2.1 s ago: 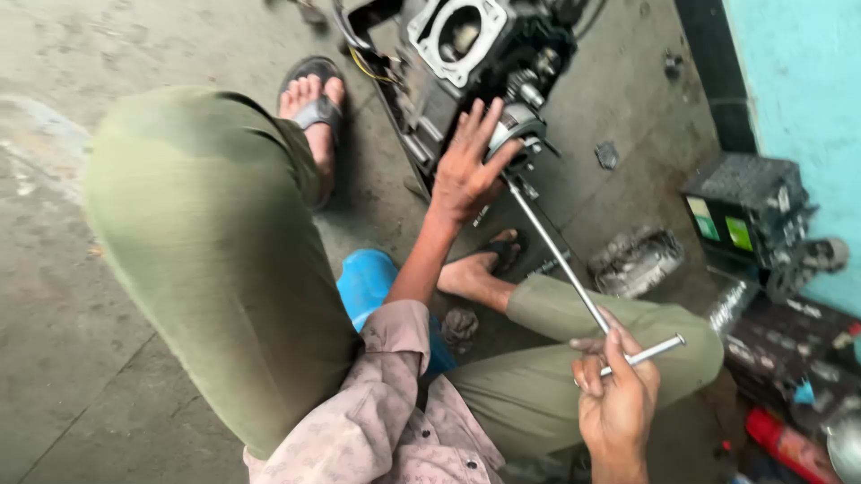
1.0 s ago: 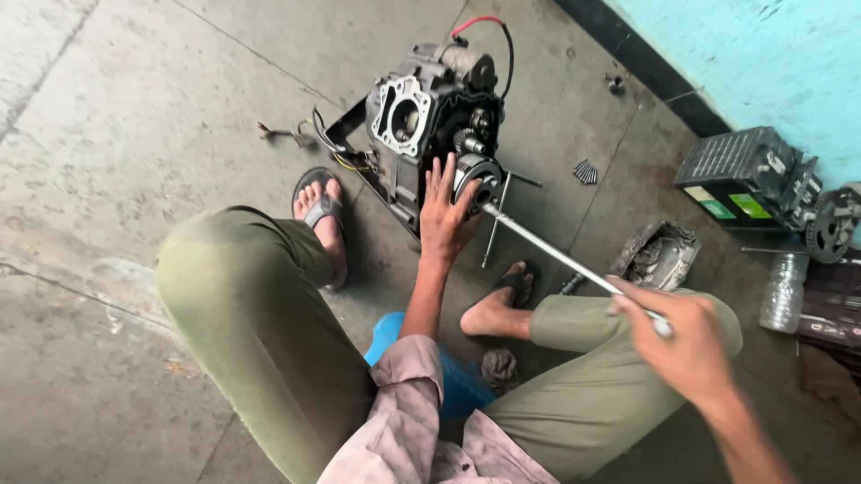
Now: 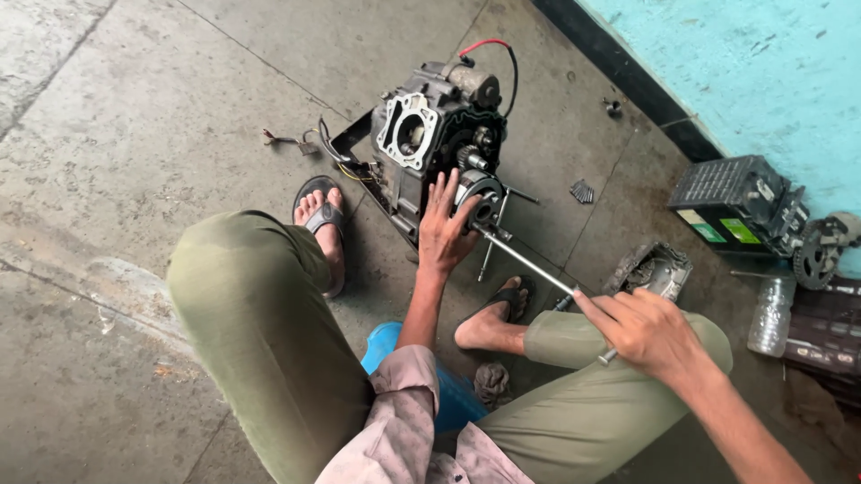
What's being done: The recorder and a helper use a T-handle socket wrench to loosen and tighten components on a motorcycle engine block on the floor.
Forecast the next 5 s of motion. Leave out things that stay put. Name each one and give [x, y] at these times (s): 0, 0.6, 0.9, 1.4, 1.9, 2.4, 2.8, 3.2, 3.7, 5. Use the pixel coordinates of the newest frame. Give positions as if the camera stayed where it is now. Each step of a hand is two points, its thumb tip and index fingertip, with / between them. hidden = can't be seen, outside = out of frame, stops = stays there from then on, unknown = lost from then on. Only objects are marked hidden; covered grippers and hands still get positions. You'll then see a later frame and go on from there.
long chrome T-handle socket wrench: [549, 277] [553, 269] [550, 273] [564, 252] [553, 261] [572, 268] [562, 265] [574, 250] [568, 263] [561, 265]
right hand: [608, 320]/[578, 294] [597, 315]/[591, 290] [592, 315]/[579, 290] [627, 281]/[596, 261] [596, 293]/[585, 271] [628, 314]/[618, 288] [614, 308]/[603, 282] [658, 294]/[610, 267] [634, 283]/[646, 252] [607, 292]/[634, 237]

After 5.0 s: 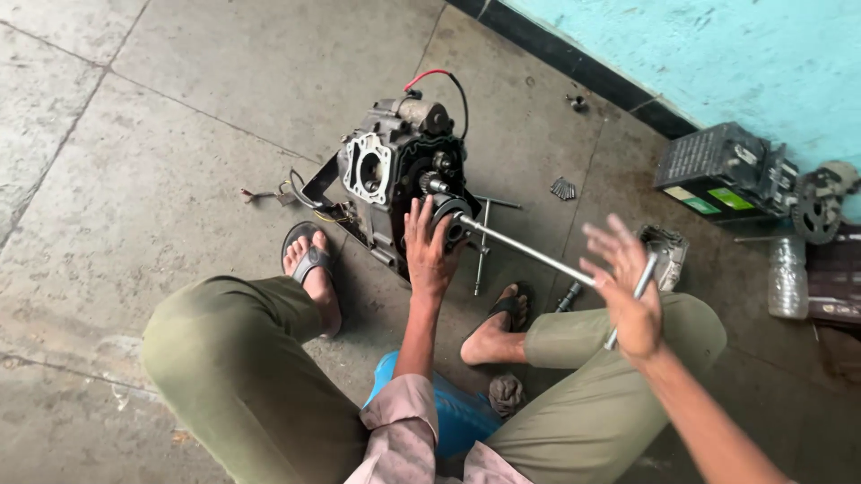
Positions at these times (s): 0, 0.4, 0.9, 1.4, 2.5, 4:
long chrome T-handle socket wrench: [546, 259] [559, 265] [552, 261] [560, 254] [537, 251] [507, 251]
right hand: [595, 278]/[611, 218] [589, 334]/[580, 267] [595, 277]/[584, 254] [610, 261]/[656, 212] [605, 326]/[569, 275] [680, 221]/[664, 198]

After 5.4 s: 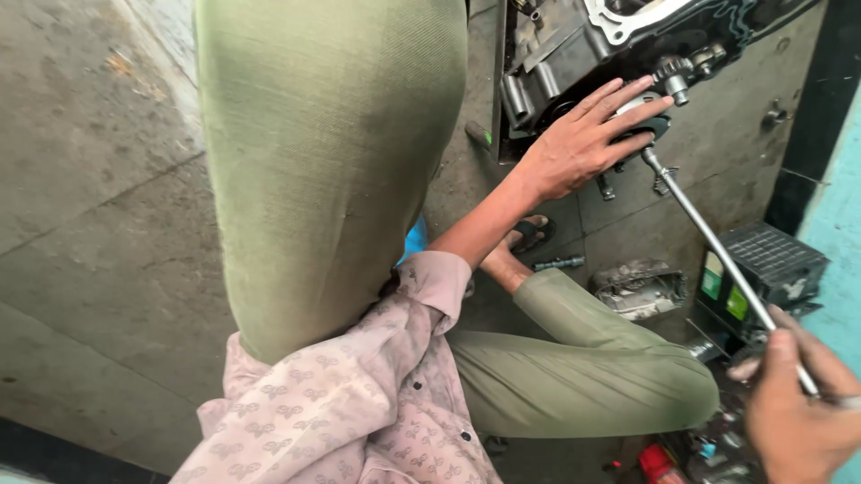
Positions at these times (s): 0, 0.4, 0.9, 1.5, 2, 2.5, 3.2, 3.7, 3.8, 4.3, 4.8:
long chrome T-handle socket wrench: [733, 272] [676, 260] [691, 269] [681, 247] [681, 247] [620, 191] hidden hidden hidden hidden hidden
left hand: [616, 148]/[649, 131] [616, 146]/[651, 128] [615, 135]/[641, 124] [619, 167]/[650, 151] [622, 179]/[667, 143] [606, 177]/[654, 144] [620, 174]/[664, 141] [613, 183]/[659, 151] stops
right hand: [771, 343]/[762, 322] [737, 346]/[816, 292] [804, 359]/outside [665, 269]/[734, 236] [580, 243]/[583, 233] [531, 195]/[542, 196] [690, 330]/[686, 309] [685, 344]/[712, 331] [686, 347]/[713, 334] [698, 345]/[721, 335] [689, 342]/[680, 298]

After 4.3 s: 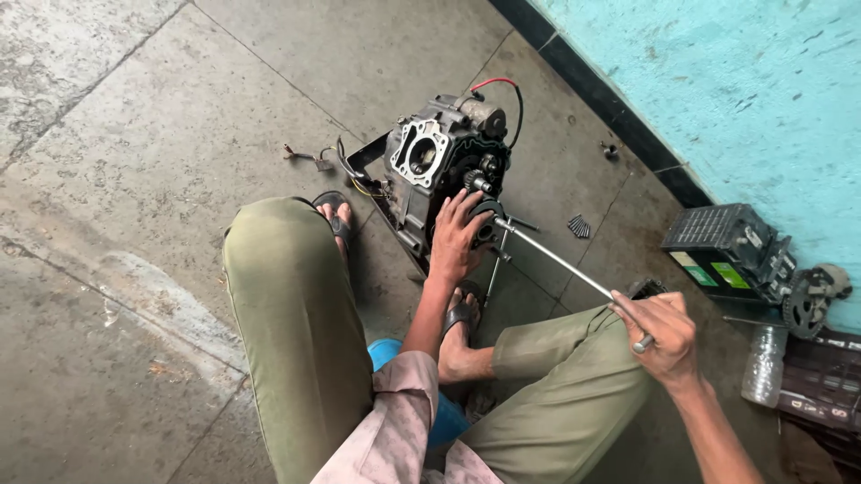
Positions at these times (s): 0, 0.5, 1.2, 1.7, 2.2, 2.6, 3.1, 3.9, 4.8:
long chrome T-handle socket wrench: hidden hidden outside outside outside hidden [698, 230] [755, 175] [571, 196]
right hand: [617, 310]/[616, 292] [623, 312]/[586, 286] [613, 301]/[620, 276] [602, 337]/[598, 287] [614, 305]/[588, 291] [631, 296]/[643, 257] [598, 341]/[608, 276] [648, 279]/[694, 256] [639, 265]/[622, 251]

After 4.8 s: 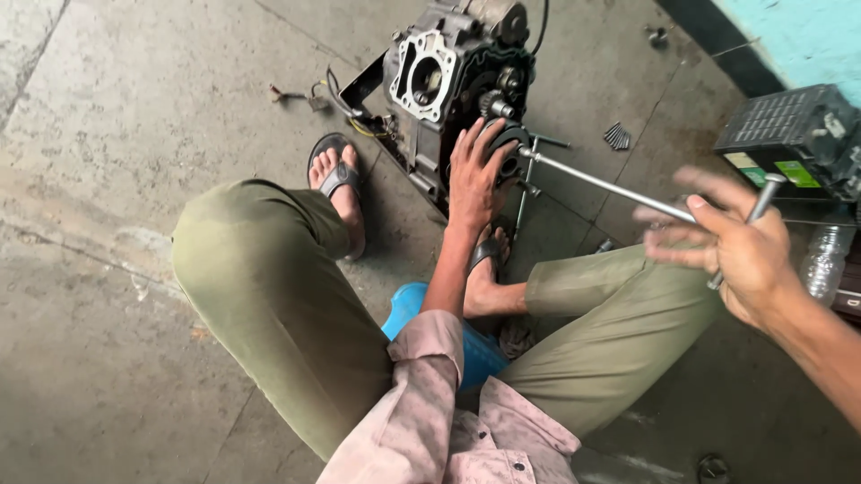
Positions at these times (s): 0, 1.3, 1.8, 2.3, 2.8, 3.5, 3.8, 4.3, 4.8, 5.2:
long chrome T-handle socket wrench: [630, 195] [617, 190] [610, 182] [598, 195] [598, 188] [590, 191] [569, 197] [618, 196] [590, 214] [572, 226]
left hand: [509, 179]/[514, 142] [480, 165]/[491, 141] [480, 165]/[489, 144] [475, 163]/[485, 144] [476, 165]/[489, 145] [476, 164]/[480, 152] [472, 167]/[476, 151] [484, 181]/[488, 152] [480, 176]/[488, 154] [475, 179]/[492, 152]
right hand: [694, 201]/[672, 183] [701, 216]/[686, 188] [702, 192]/[671, 203] [674, 240]/[664, 221] [675, 225]/[653, 211] [655, 218]/[650, 193] [626, 215]/[620, 152] [691, 209]/[710, 175] [631, 245]/[638, 196] [661, 285]/[638, 239]

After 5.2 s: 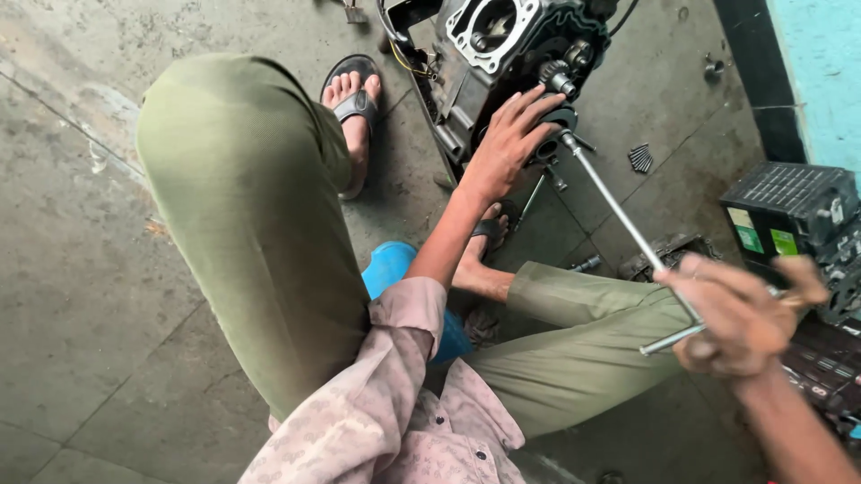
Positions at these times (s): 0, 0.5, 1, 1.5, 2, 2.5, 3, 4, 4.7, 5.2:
long chrome T-handle socket wrench: [635, 234] [650, 228] [678, 220] [640, 226] [647, 223] [638, 221] [646, 207] [617, 221] [621, 232] [623, 236]
left hand: [525, 151]/[558, 127] [522, 159]/[558, 133] [534, 160]/[561, 122] [537, 163]/[562, 122] [537, 163]/[559, 123] [535, 163]/[557, 123] [535, 159]/[553, 121] [526, 164]/[544, 128] stops
right hand: [710, 326]/[708, 271] [698, 297]/[670, 260] [718, 296]/[721, 263] [673, 285]/[675, 254] [702, 286]/[679, 254] [700, 278]/[672, 244] [693, 247]/[686, 209] [661, 278]/[661, 217] [662, 303]/[650, 271] [659, 303]/[654, 263]

